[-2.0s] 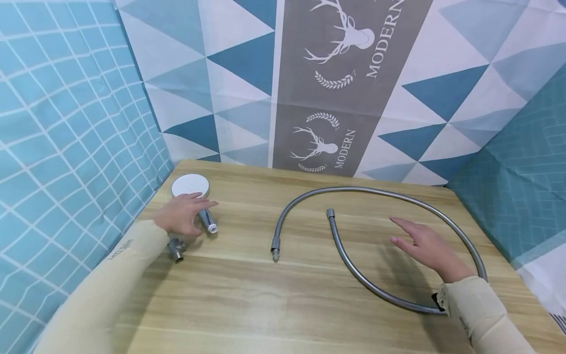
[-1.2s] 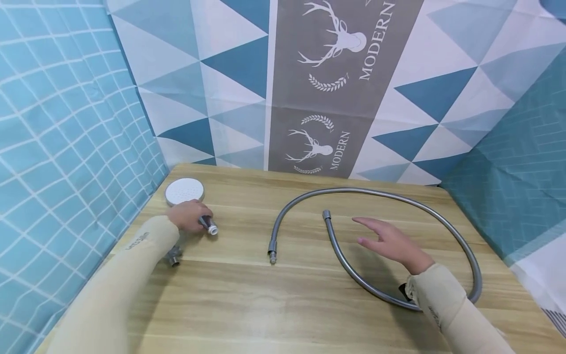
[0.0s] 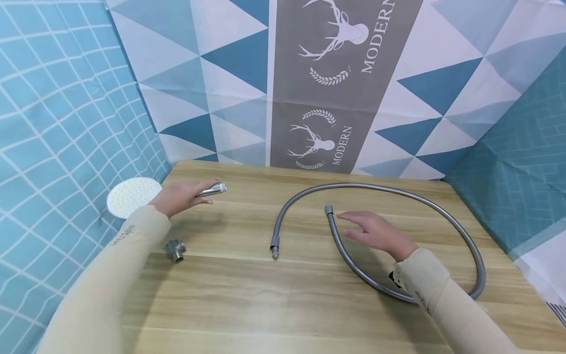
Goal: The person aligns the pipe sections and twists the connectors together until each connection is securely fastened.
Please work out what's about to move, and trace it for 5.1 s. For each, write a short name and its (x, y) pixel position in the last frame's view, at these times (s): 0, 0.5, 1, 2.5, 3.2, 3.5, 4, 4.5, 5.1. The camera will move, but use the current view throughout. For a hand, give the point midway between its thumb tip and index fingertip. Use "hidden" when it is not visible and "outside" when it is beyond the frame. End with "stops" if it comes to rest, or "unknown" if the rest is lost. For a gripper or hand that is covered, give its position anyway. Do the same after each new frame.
white and chrome shower head: (141, 199) (148, 191) (164, 190) (158, 193) (155, 195) (152, 193) (143, 187) (147, 187) (151, 186)
gray flexible shower hose: (463, 231) (463, 231) (463, 231) (493, 255) (494, 256) (496, 255) (498, 255) (499, 257) (504, 260)
left hand: (210, 193) (222, 194) (235, 201) (231, 198) (230, 198) (224, 197) (221, 195) (226, 195) (230, 195)
right hand: (337, 225) (307, 236) (277, 241) (257, 196) (272, 188) (275, 189) (273, 199) (266, 192) (261, 200)

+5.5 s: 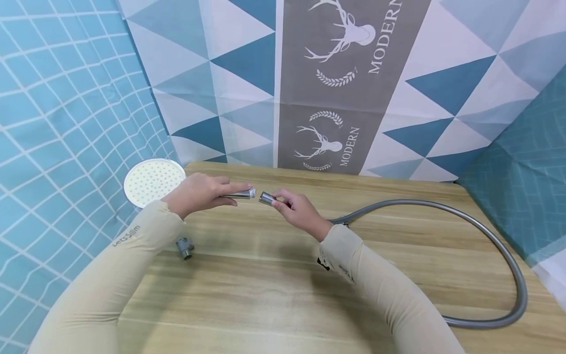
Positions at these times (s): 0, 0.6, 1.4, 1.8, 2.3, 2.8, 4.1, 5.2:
white and chrome shower head: (162, 186) (162, 187) (164, 188) (168, 189) (167, 192) (171, 189) stops
left hand: (239, 198) (239, 199) (238, 205) (243, 206) (239, 211) (243, 213) stops
right hand: (266, 202) (267, 207) (268, 211) (268, 212) (264, 214) stops

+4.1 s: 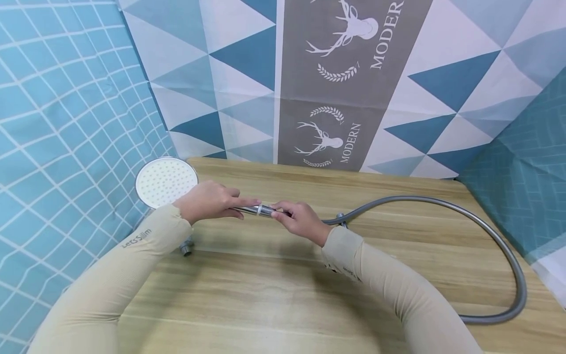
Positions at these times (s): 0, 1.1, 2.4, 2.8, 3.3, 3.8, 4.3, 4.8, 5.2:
white and chrome shower head: (172, 186) (174, 185) (172, 183) (170, 184) (165, 185) (166, 184) (161, 185) stops

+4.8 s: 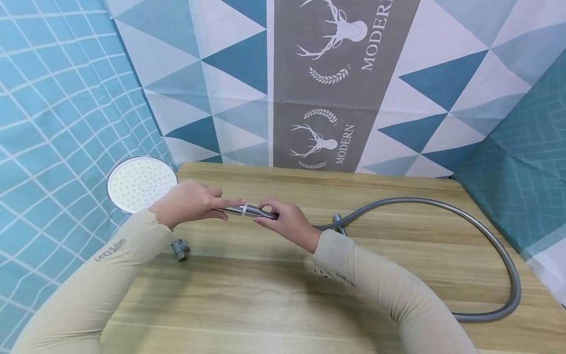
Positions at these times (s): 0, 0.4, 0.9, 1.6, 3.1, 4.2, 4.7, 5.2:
white and chrome shower head: (149, 187) (150, 188) (154, 190) (156, 192) (159, 191) stops
left hand: (227, 214) (228, 214) (234, 213) (239, 209) stops

